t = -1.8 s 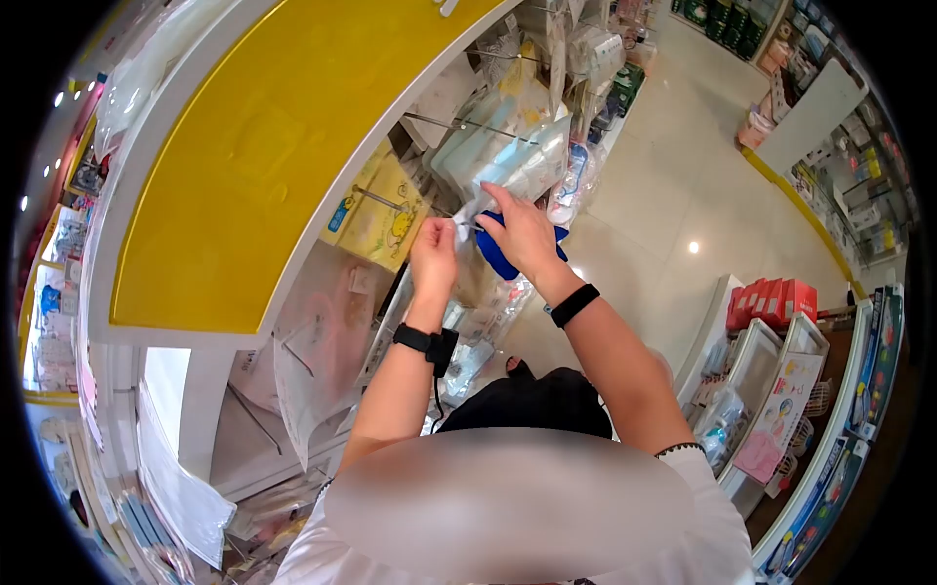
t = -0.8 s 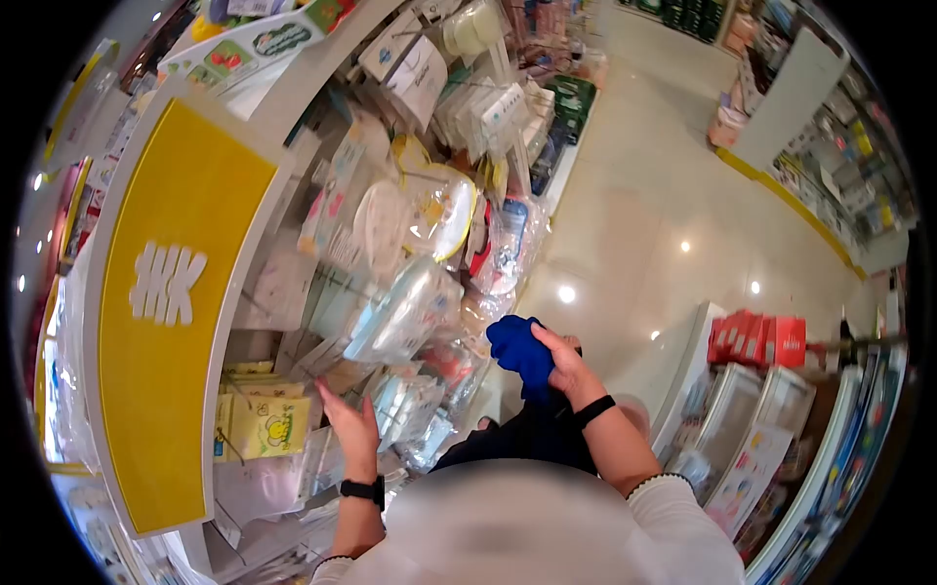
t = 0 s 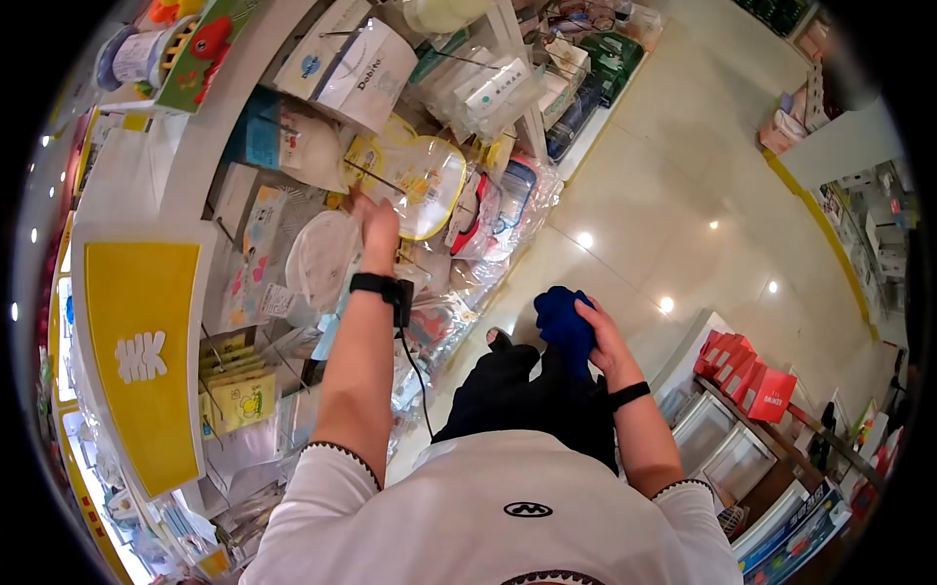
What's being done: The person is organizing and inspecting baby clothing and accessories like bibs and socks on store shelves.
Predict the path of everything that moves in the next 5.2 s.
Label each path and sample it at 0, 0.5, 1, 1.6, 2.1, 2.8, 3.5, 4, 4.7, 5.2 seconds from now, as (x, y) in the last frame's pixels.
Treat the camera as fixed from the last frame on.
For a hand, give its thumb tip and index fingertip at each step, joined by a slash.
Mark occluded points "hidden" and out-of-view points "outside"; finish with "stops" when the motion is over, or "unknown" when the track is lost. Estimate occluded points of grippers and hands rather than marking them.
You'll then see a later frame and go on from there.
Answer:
blue cleaning cloth: (565, 322) (584, 319) (572, 315) (567, 314) (558, 254) (568, 323) (655, 286) (616, 318) (615, 314) (607, 308)
packaged yellow-trimmed white bib: (414, 181) (416, 180) (427, 177) (431, 216) (579, 219) (512, 249) (509, 277) (449, 223) (432, 207) (420, 195)
left hand: (379, 196)/(363, 183) (363, 174)/(349, 167) (386, 186)/(381, 173) (405, 211)/(401, 212) (531, 277)/(545, 245) (478, 226)/(483, 219) (420, 247)/(425, 244) (414, 203)/(407, 217) (382, 182)/(377, 189) (353, 159)/(337, 155)
right hand: (578, 301)/(569, 294) (600, 294)/(591, 289) (585, 289)/(576, 284) (581, 289)/(571, 285) (538, 281)/(551, 248) (568, 292)/(558, 294) (683, 271)/(652, 257) (639, 292)/(613, 290) (639, 288)/(610, 285) (629, 285)/(604, 283)

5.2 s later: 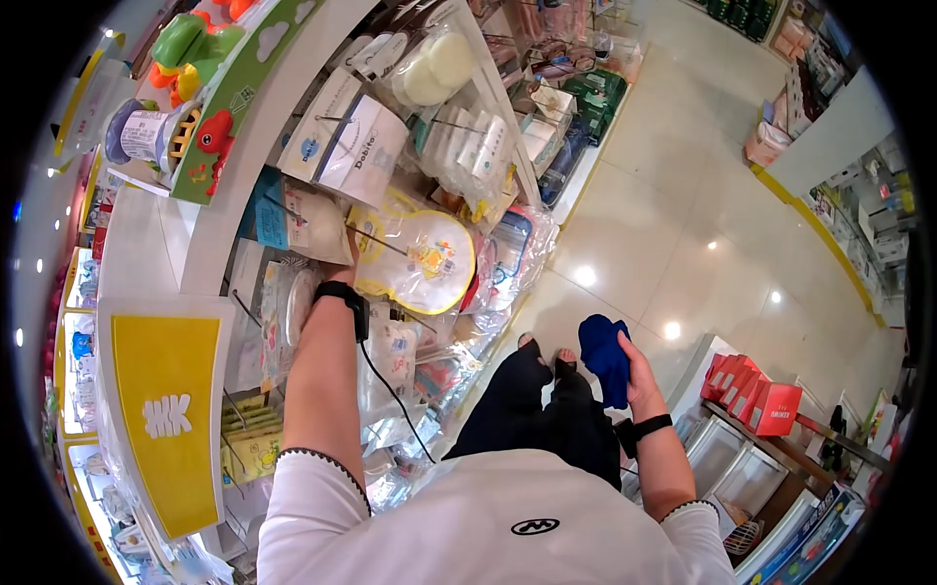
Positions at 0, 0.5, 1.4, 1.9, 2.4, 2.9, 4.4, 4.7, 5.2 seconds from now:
blue cleaning cloth: (603, 354) (562, 295) (547, 154) (510, 200) (499, 204) (505, 182) (484, 148) (483, 174) (538, 87)
clear pack of white rolls: (476, 151) (476, 151) (476, 151) (473, 143) (483, 145) (475, 147) (470, 131) (474, 128) (478, 151)
right hand: (622, 331)/(599, 331) (577, 274)/(561, 276) (548, 137)/(545, 129) (510, 186)/(507, 166) (499, 205)/(492, 185) (508, 194)/(503, 162) (480, 170)/(488, 143) (485, 171)/(493, 163) (543, 85)/(542, 74)

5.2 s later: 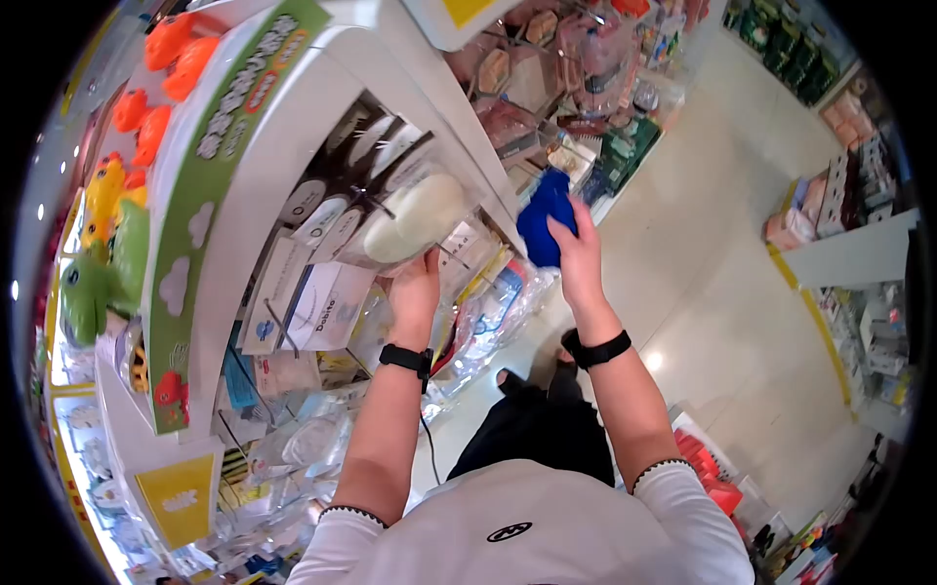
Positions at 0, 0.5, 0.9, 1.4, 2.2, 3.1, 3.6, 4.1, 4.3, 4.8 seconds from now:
blue cleaning cloth: (546, 218) (554, 239) (559, 387) (283, 458) (353, 476) (462, 421) (329, 389) (296, 339) (349, 321) (317, 301)
white round pads in bag with colorful header: (301, 438) (301, 438) (301, 438) (278, 425) (310, 427) (277, 404) stops
clear pack of white rolls: (468, 252) (450, 263) stops
white Dabite package: (328, 306) (328, 306) (328, 306) (328, 306) (328, 306) (328, 306) (327, 286) (347, 273) (315, 304) (305, 322)
left hand: (434, 255)/(423, 250) (442, 357)/(423, 334) (306, 475)/(280, 482) (295, 448)/(310, 431) (269, 442)/(282, 424) (359, 466)/(333, 453) (321, 327)/(297, 303) (329, 336)/(315, 306) (317, 332)/(317, 316) (314, 341)/(312, 321)
right hand: (552, 221)/(557, 197) (559, 223)/(552, 190) (555, 367)/(549, 355) (299, 471)/(277, 456) (335, 445)/(321, 434) (472, 415)/(460, 394) (348, 409)/(323, 383) (330, 345)/(288, 332) (369, 329)/(349, 297) (320, 327)/(323, 287)

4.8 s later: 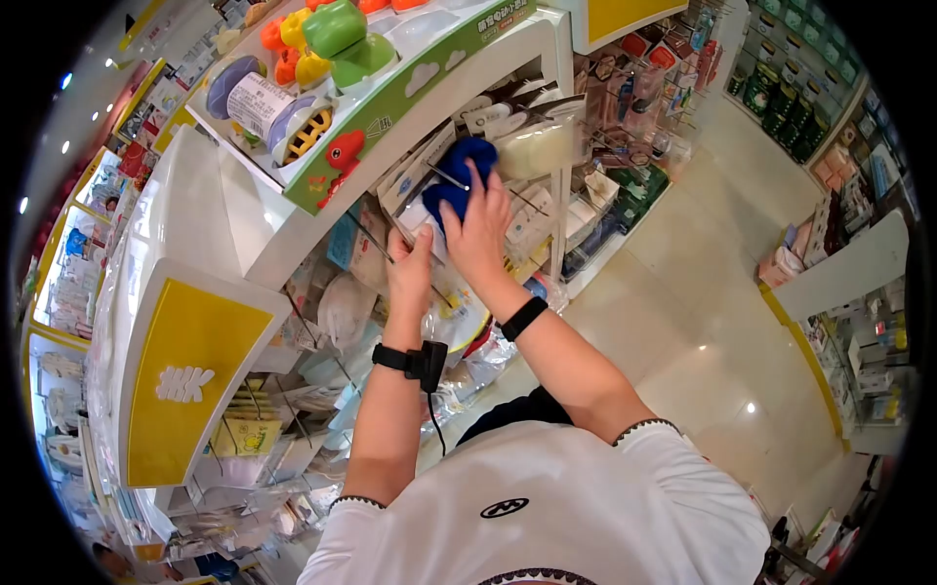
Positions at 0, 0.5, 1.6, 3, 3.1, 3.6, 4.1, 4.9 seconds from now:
blue cleaning cloth: (457, 178) (489, 271) (498, 311) (384, 260) (387, 270) (330, 272) (378, 279) (486, 374)
white Dabite package: (425, 208) (448, 213) (442, 195) stops
left hand: (427, 226)/(423, 215) (417, 227)/(415, 226) (445, 253)/(419, 250) (346, 257)/(344, 239) (344, 257)/(343, 241) (351, 271)/(348, 247) (347, 254)/(351, 244) (349, 267)/(340, 255)
right hand: (445, 206)/(471, 165) (507, 240)/(488, 235) (512, 274)/(489, 280) (401, 230)/(395, 233) (399, 246)/(393, 249) (330, 288)/(337, 248) (382, 300)/(390, 272) (511, 348)/(480, 347)

